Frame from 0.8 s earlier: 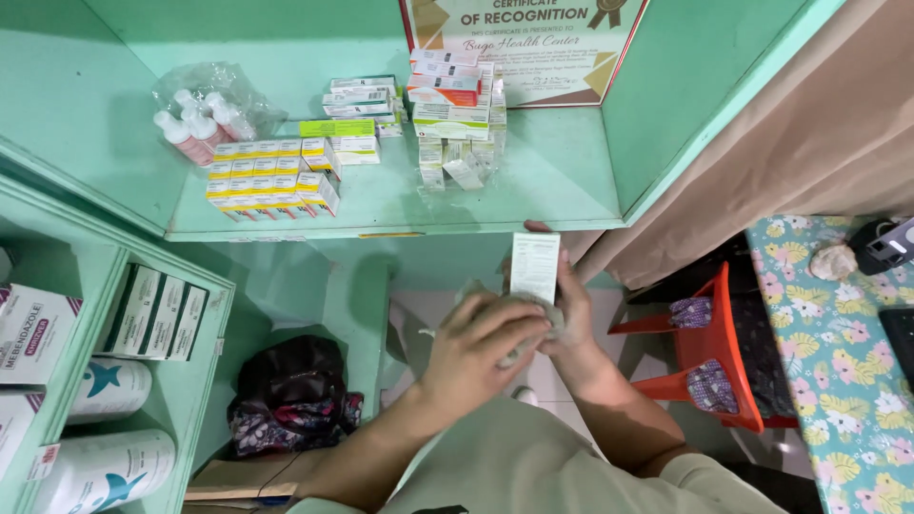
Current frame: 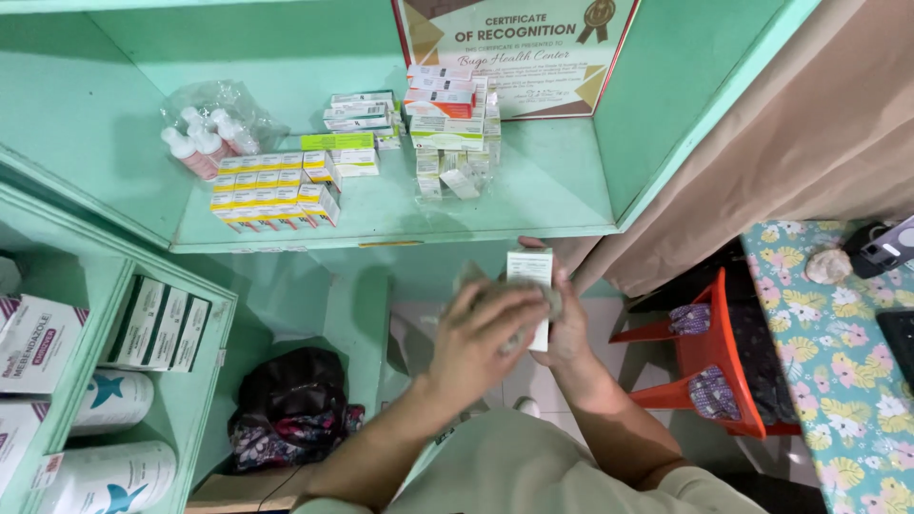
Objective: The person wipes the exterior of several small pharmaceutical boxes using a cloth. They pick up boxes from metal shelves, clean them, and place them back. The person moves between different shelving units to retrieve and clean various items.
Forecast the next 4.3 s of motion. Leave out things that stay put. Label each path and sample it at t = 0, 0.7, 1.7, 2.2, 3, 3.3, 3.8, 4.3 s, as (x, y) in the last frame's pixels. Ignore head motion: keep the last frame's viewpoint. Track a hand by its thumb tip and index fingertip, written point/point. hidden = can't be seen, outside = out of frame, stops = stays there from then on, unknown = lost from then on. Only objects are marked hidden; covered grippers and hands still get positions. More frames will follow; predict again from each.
white medicine box with green leaf print: (530, 296) (526, 302) (529, 297) (527, 290) (554, 301) (576, 354) outside outside
gray wiping cloth: (514, 306) (495, 269) (492, 288) (496, 295) (494, 313) (533, 330) outside outside
left hand: (539, 321)/(545, 303) (520, 282)/(532, 270) (527, 300)/(539, 288) (523, 309)/(541, 293) (527, 325)/(505, 276) (550, 361)/(562, 309) outside outside
right hand: (560, 270)/(523, 245) (546, 271)/(511, 268) (545, 268)/(514, 272) (546, 251)/(510, 258) (558, 316)/(584, 280) (573, 368)/(621, 346) outside outside

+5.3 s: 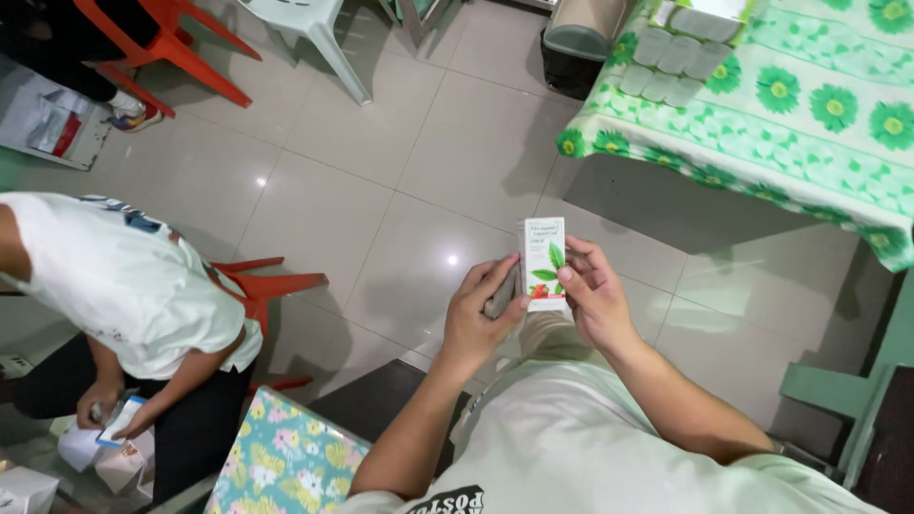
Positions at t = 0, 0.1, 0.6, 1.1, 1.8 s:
white medicine box with green leaf print: (544, 264) (533, 206) outside outside outside
gray wiping cloth: (500, 290) (491, 227) outside outside outside
left hand: (527, 296)/(512, 253) (518, 233)/(503, 190) outside outside outside
right hand: (566, 272)/(567, 241) (555, 214)/(557, 187) outside outside outside

